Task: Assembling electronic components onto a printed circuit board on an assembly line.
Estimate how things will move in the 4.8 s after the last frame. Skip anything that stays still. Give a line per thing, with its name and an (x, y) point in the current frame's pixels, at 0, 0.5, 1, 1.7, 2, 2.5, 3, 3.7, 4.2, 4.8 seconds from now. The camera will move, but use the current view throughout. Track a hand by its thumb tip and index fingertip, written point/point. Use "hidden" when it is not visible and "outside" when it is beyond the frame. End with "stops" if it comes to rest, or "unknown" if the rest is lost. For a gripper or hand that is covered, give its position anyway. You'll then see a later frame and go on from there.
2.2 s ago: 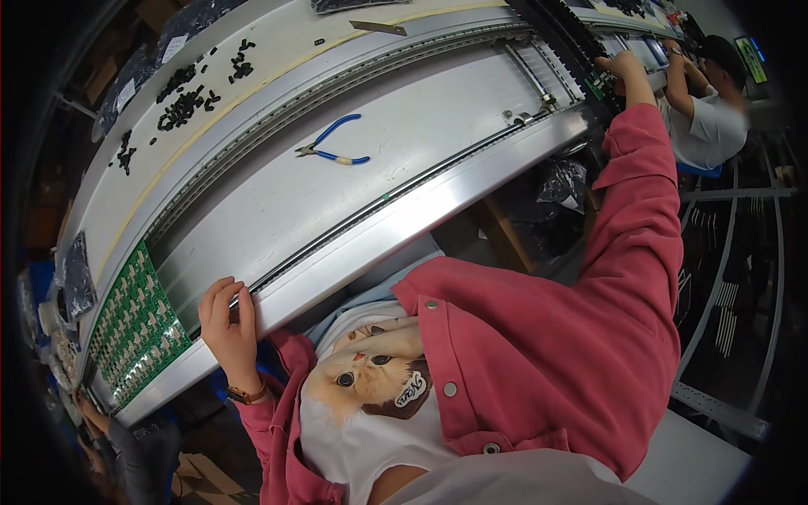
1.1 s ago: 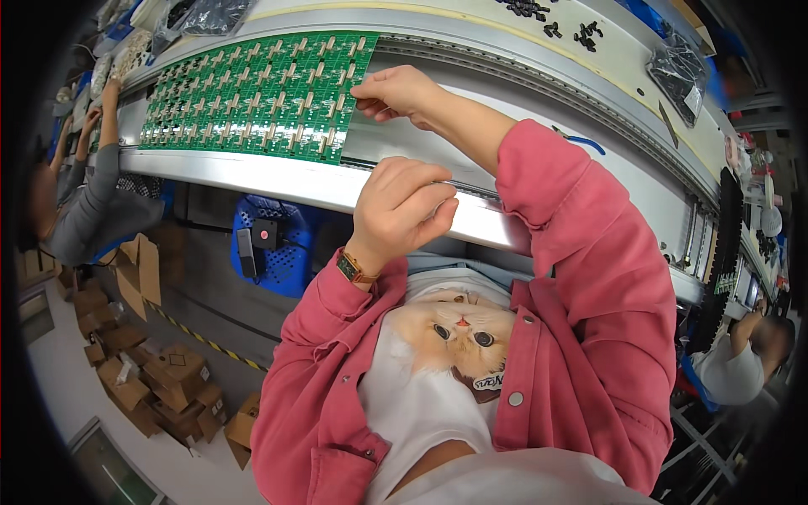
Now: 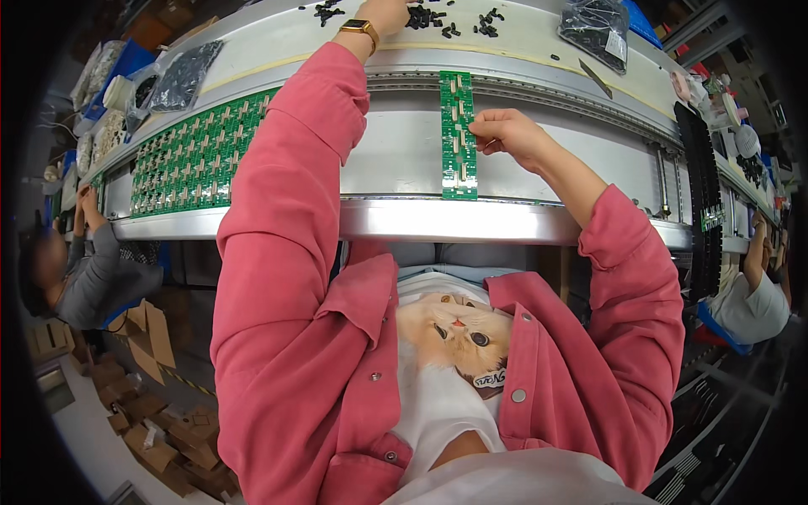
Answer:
small black capacitor: hidden hidden hidden hidden hidden (476, 120) (465, 178) stops
small black capacitor: hidden hidden hidden hidden hidden hidden hidden (446, 213) (441, 197) (440, 197)
left hand: (406, 13)/(412, 11) (436, 38)/(441, 33) (429, 47)/(431, 49) (417, 51)/(420, 49) (417, 51)/(422, 45) (414, 58)/(411, 56) (429, 118)/(428, 114) (422, 214)/(434, 203) (423, 203)/(430, 192) (423, 201)/(430, 190)
right hand: (471, 128)/(474, 138) (471, 133)/(474, 143) (472, 133)/(476, 146) (458, 39)/(461, 37) (458, 37)/(459, 31) (474, 132)/(469, 125) (463, 183)/(456, 177) stops

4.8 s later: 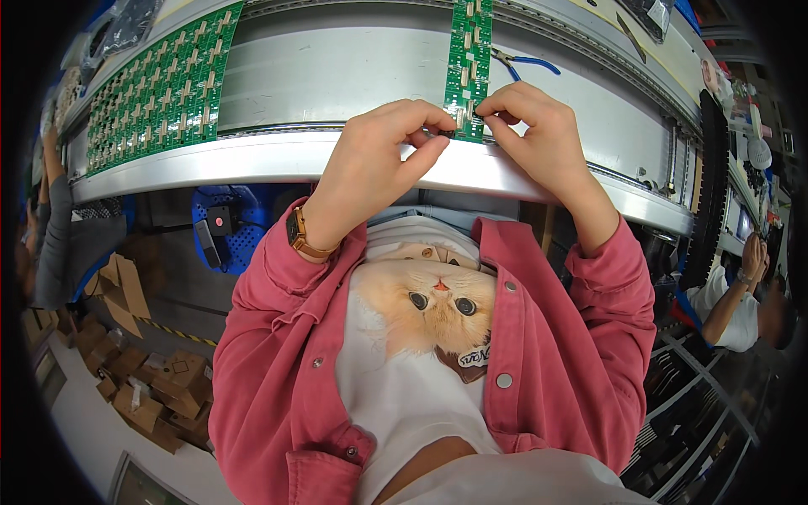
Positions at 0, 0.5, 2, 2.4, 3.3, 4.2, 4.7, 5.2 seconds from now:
small black capacitor: (447, 134) (444, 127) (449, 116) stops
small black capacitor: hidden hidden (502, 52) (482, 96) (476, 111) (484, 107) stops
small black capacitor: hidden hidden hidden hidden hidden (481, 13) (451, 119) (457, 127)
left hand: (435, 146)/(448, 129) (428, 140)/(444, 125) (411, 1)/outside outside outside (481, 30)/(491, 28) (469, 140)/(485, 131) (464, 145)/(474, 138)
right hand: (496, 120)/(485, 112) (524, 52)/(512, 39) (519, 67)/(508, 52) (490, 116)/(476, 105) (484, 124)/(473, 119) outside stops

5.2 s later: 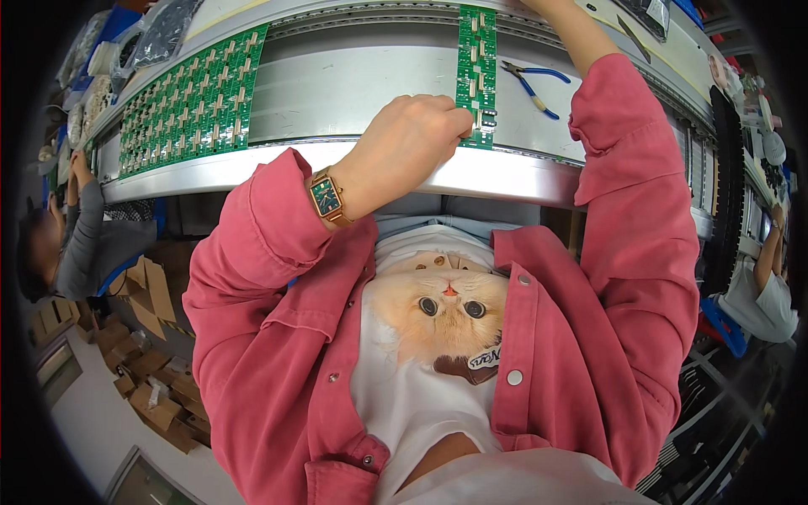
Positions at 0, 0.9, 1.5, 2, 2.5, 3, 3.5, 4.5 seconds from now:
small black capacitor: hidden (491, 69) (481, 89) (489, 86) stops
small black capacitor: hidden hidden hidden hidden (466, 68) (461, 78) (458, 84) (458, 84)
small black capacitor: hidden hidden hidden hidden hidden hidden outside (488, 78)
left hand: (449, 138)/(458, 131) outside outside outside (457, 68)/(470, 59) (456, 79)/(457, 74) (444, 41)/(445, 32) outside
right hand: outside (493, 76)/(481, 67) (485, 89)/(473, 85) (512, 17)/(499, 6) outside outside (509, 3)/outside (499, 77)/(489, 72)

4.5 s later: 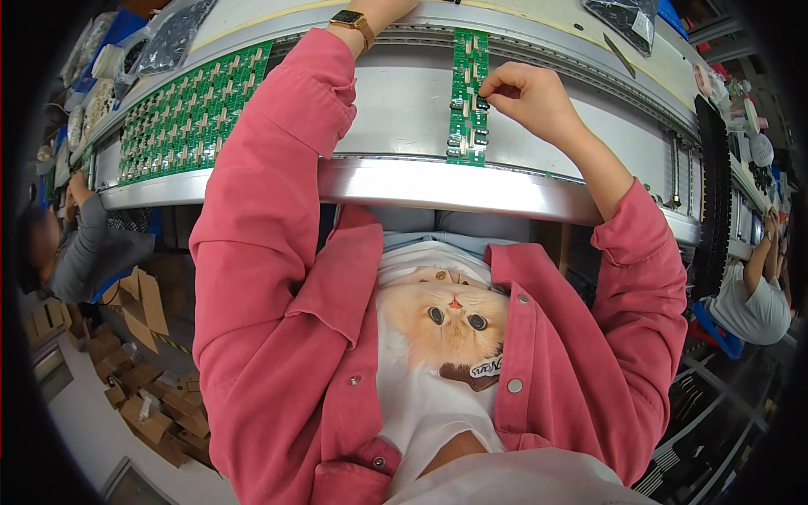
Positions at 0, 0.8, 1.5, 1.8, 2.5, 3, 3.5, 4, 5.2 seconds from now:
small black capacitor: hidden (468, 30) (457, 112) stops
small black capacitor: hidden hidden hidden hidden hidden hidden hidden (452, 18) (455, 66)
left hand: outside (461, 35)/(470, 33) (452, 111)/(453, 106) (460, 113)/(461, 109) outside outside (417, 3)/(415, 3) (448, 21)/(453, 19) (448, 62)/(448, 61)
right hand: (493, 98)/(484, 94) (501, 58)/(493, 55) (535, 9)/(534, 10) (534, 14)/(531, 13) (492, 67)/(479, 62) (499, 81)/(489, 75) (487, 76)/(479, 71) (488, 75)/(477, 71) outside

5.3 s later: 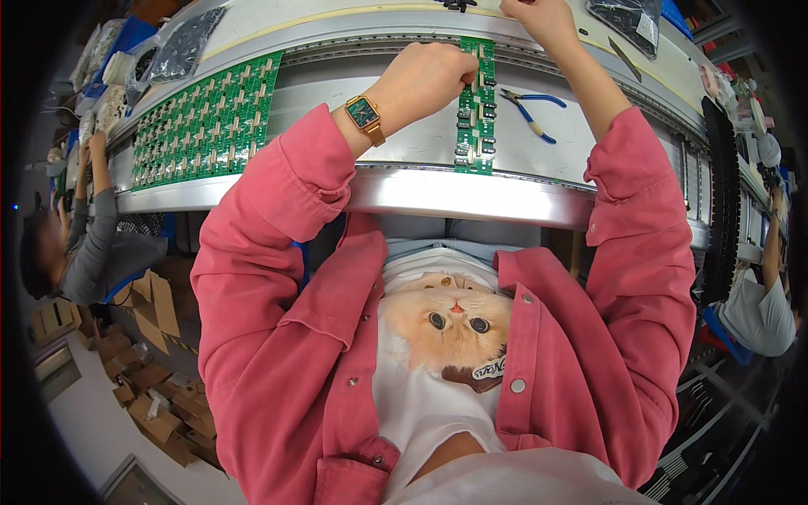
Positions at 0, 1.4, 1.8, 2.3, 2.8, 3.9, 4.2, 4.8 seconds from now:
small black capacitor: hidden hidden hidden (471, 45) (467, 88) stops
small black capacitor: hidden hidden hidden hidden outside (495, 48) (497, 57) (490, 53)
left hand: (457, 79)/(456, 78) (427, 0)/(425, 3) (430, 2)/(431, 4) (457, 41)/(462, 36) (458, 83)/(458, 80) outside outside outside
right hand: (508, 8)/(505, 5) (503, 76)/(494, 70) (502, 73)/(494, 70) (514, 3)/outside (517, 9)/(511, 7) (509, 51)/(501, 44) (515, 60)/(506, 55) (505, 50)/(495, 49)

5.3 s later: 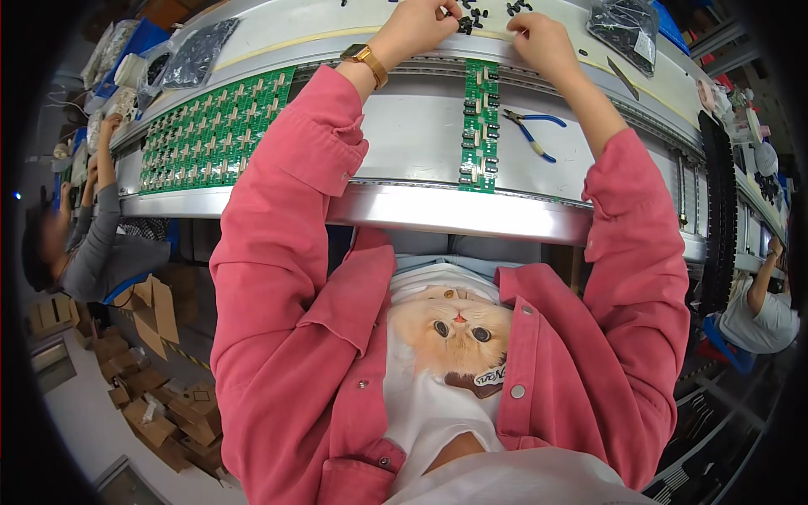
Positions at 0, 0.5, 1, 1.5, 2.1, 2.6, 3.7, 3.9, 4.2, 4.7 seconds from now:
small black capacitor: (447, 14) (479, 57) (485, 60) (487, 62) (487, 74) stops
left hand: (448, 26)/(455, 26) (476, 61)/(481, 60) (481, 59)/(488, 57) (489, 63)/(495, 61) (484, 75)/(490, 69) (486, 77)/(487, 73) (465, 20)/(470, 13) (468, 26)/(471, 21) (470, 31)/(474, 26) (476, 68)/(480, 65)
right hand: (518, 37)/(509, 32) (519, 12)/(516, 11) (511, 17)/(516, 17) (525, 58)/(509, 46) (530, 73)/(514, 61) unknown

